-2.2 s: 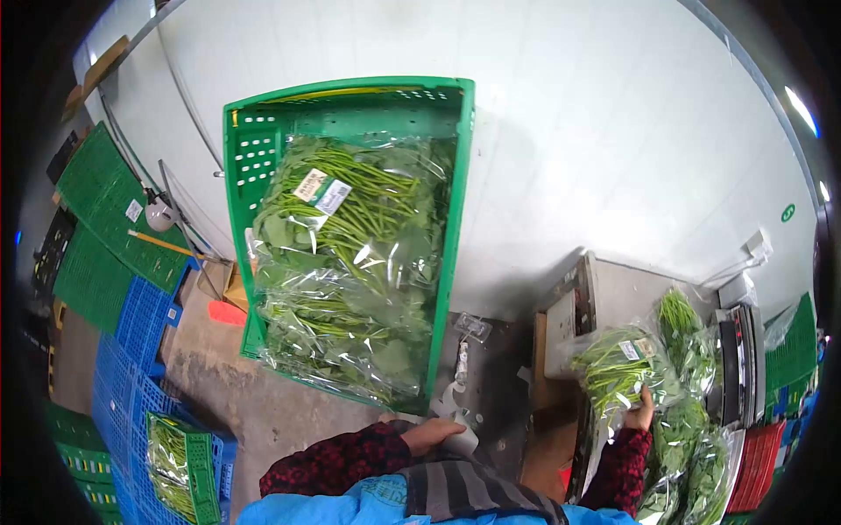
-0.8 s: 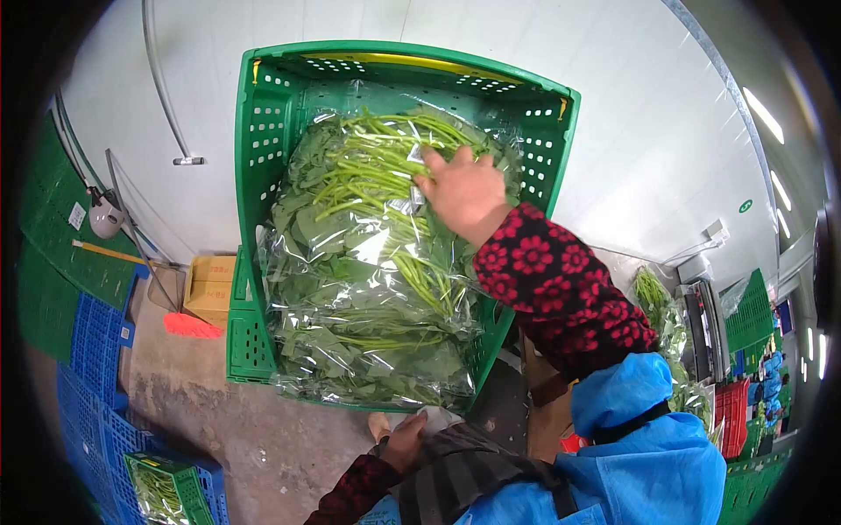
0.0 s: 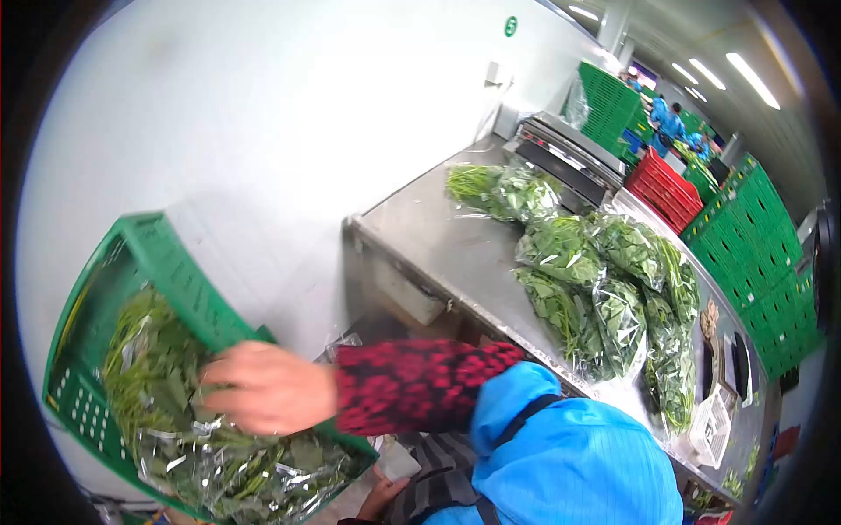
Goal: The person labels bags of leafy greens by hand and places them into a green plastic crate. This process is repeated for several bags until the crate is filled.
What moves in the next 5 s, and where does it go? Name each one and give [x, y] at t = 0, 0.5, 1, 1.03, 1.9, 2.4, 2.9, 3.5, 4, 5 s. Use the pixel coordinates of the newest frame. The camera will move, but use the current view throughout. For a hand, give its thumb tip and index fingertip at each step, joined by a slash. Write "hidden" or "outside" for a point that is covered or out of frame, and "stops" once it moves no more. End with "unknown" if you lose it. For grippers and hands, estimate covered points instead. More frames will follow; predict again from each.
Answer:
bag of leafy greens: [561, 249] [567, 223] [588, 231] [584, 238] [510, 282] [490, 284] [488, 273] [215, 438] [133, 365] [140, 386]
white strip of sticker labels: [397, 462] [427, 426] [430, 402] [430, 399] [417, 401] [400, 411] [419, 438] [390, 474] [327, 524] [377, 474]
white and green sticker label: hidden hidden hidden hidden hidden [498, 265] [491, 258] [257, 418] [110, 314] [113, 389]
left hand: [399, 483]/[406, 482] [428, 444]/[430, 446] [420, 404]/[427, 400] [417, 397]/[429, 395] [392, 397]/[401, 395] [389, 414]/[397, 411] [411, 444]/[413, 432] [382, 470]/[397, 462] [314, 517]/[330, 497] [374, 504]/[388, 496]
right hand: [242, 408]/[214, 380] [566, 243]/[568, 246] [634, 194]/[636, 205] [632, 198]/[635, 210] [459, 401]/[456, 395] [523, 269]/[537, 270] [505, 287]/[506, 285] [198, 374]/[195, 360] [100, 327]/[106, 300] [148, 414]/[120, 405]

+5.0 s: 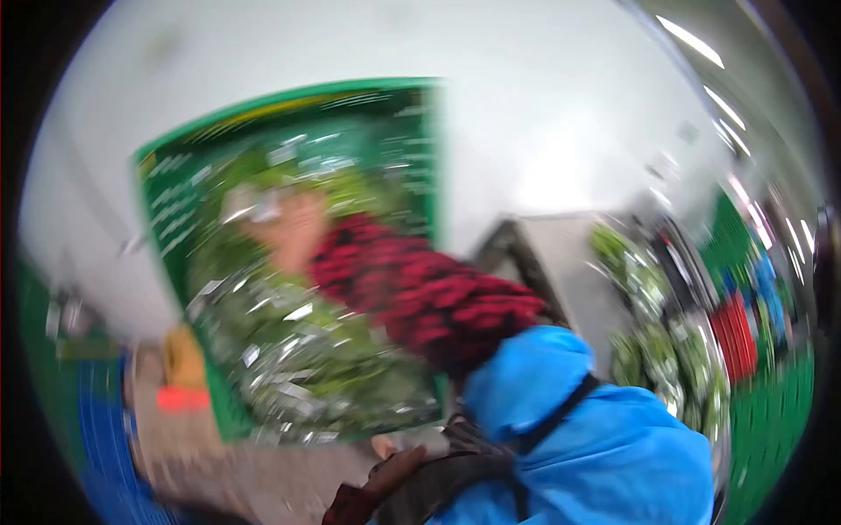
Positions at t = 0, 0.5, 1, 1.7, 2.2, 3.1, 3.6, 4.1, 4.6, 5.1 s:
bag of leafy greens: [639, 276] [639, 276] [656, 264] [610, 306] [610, 306] [598, 308] [351, 392] [317, 163] [317, 192] [317, 194]
white strip of sticker labels: [441, 433] [462, 423] [495, 414] [543, 373] [513, 376] [497, 420] hidden hidden hidden [487, 404]
white and green sticker label: [250, 206] [253, 175] [253, 175] [253, 175] [253, 175] [253, 175] [253, 175] hidden hidden hidden
white and green sticker label: hidden hidden hidden [572, 363] [624, 309] [619, 296] [338, 400] [315, 266] [311, 174] [325, 145]
left hand: [416, 460]/[428, 459] [485, 425]/[482, 430] [504, 427]/[493, 429] [536, 372]/[538, 370] [515, 375]/[509, 371] [522, 443]/[516, 443] [462, 457]/[463, 452] [407, 464]/[420, 457] [409, 469]/[415, 465] [491, 407]/[490, 408]
right hand: [275, 254]/[249, 224] [597, 286]/[615, 271] [682, 263]/[678, 272] [560, 375]/[559, 359] [632, 303]/[630, 305] [620, 327]/[620, 317] [451, 365]/[421, 368] [310, 161]/[312, 165] [291, 222]/[301, 178] [572, 269]/[560, 270]

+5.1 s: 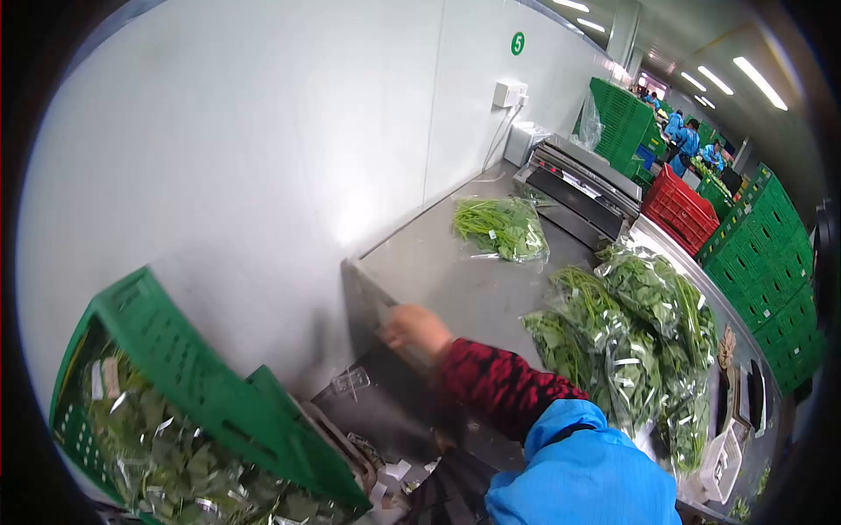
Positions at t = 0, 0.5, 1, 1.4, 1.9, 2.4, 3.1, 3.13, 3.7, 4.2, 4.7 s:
bag of leafy greens: [501, 227] [498, 221] [461, 297] [468, 301] [468, 301] [463, 304] [344, 407] [324, 441] [161, 497] [141, 476] [109, 422]
white strip of sticker labels: [392, 488] [389, 454] [401, 431] [388, 432] [400, 442] [414, 449] [316, 523] [311, 523] [234, 513] [176, 495] [209, 490]
white and green sticker label: hidden hidden [409, 436] [441, 373] [477, 292] [465, 292] [409, 451] [392, 480] [151, 489] [102, 429] [79, 390]
left hand: [394, 491]/[401, 487] [405, 478]/[407, 478] [388, 441]/[391, 431] [402, 451]/[405, 444] [389, 439]/[392, 438] [426, 465]/[444, 459] outside/[324, 505] outside/[324, 512] outside [108, 425]/[96, 404] [141, 433]/[133, 419]
right hand: [398, 317]/[391, 321] [517, 229]/[513, 235] [513, 264]/[510, 265] [422, 442]/[412, 434] [481, 278]/[486, 279] [501, 306]/[502, 319] [422, 369]/[397, 343] [391, 405]/[359, 376] outside unknown

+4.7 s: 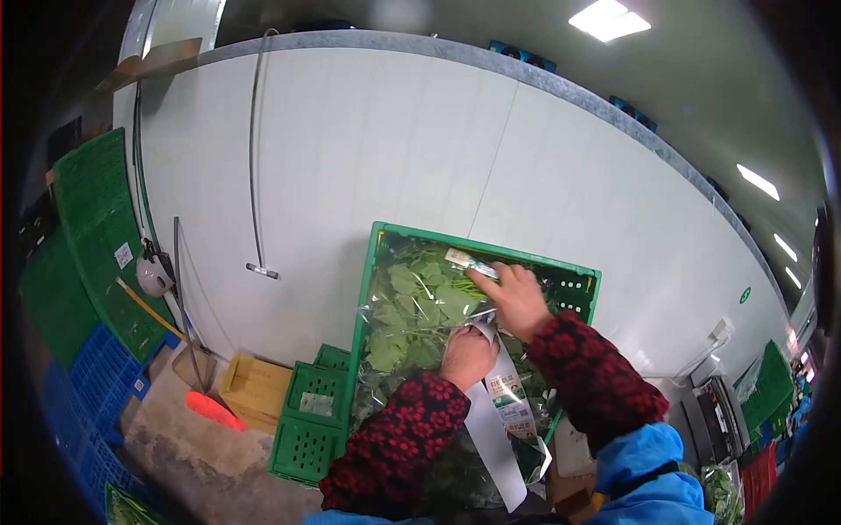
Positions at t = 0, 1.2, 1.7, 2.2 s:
white strip of sticker labels: [497, 413] outside [335, 490] [283, 491]
left hand: [495, 340]/[488, 327] outside/[176, 524] [358, 474]/[364, 474] [294, 476]/[306, 477]
right hand: [501, 307]/[476, 273] [491, 495]/[494, 495] [474, 500]/[480, 498] [526, 476]/[525, 472]

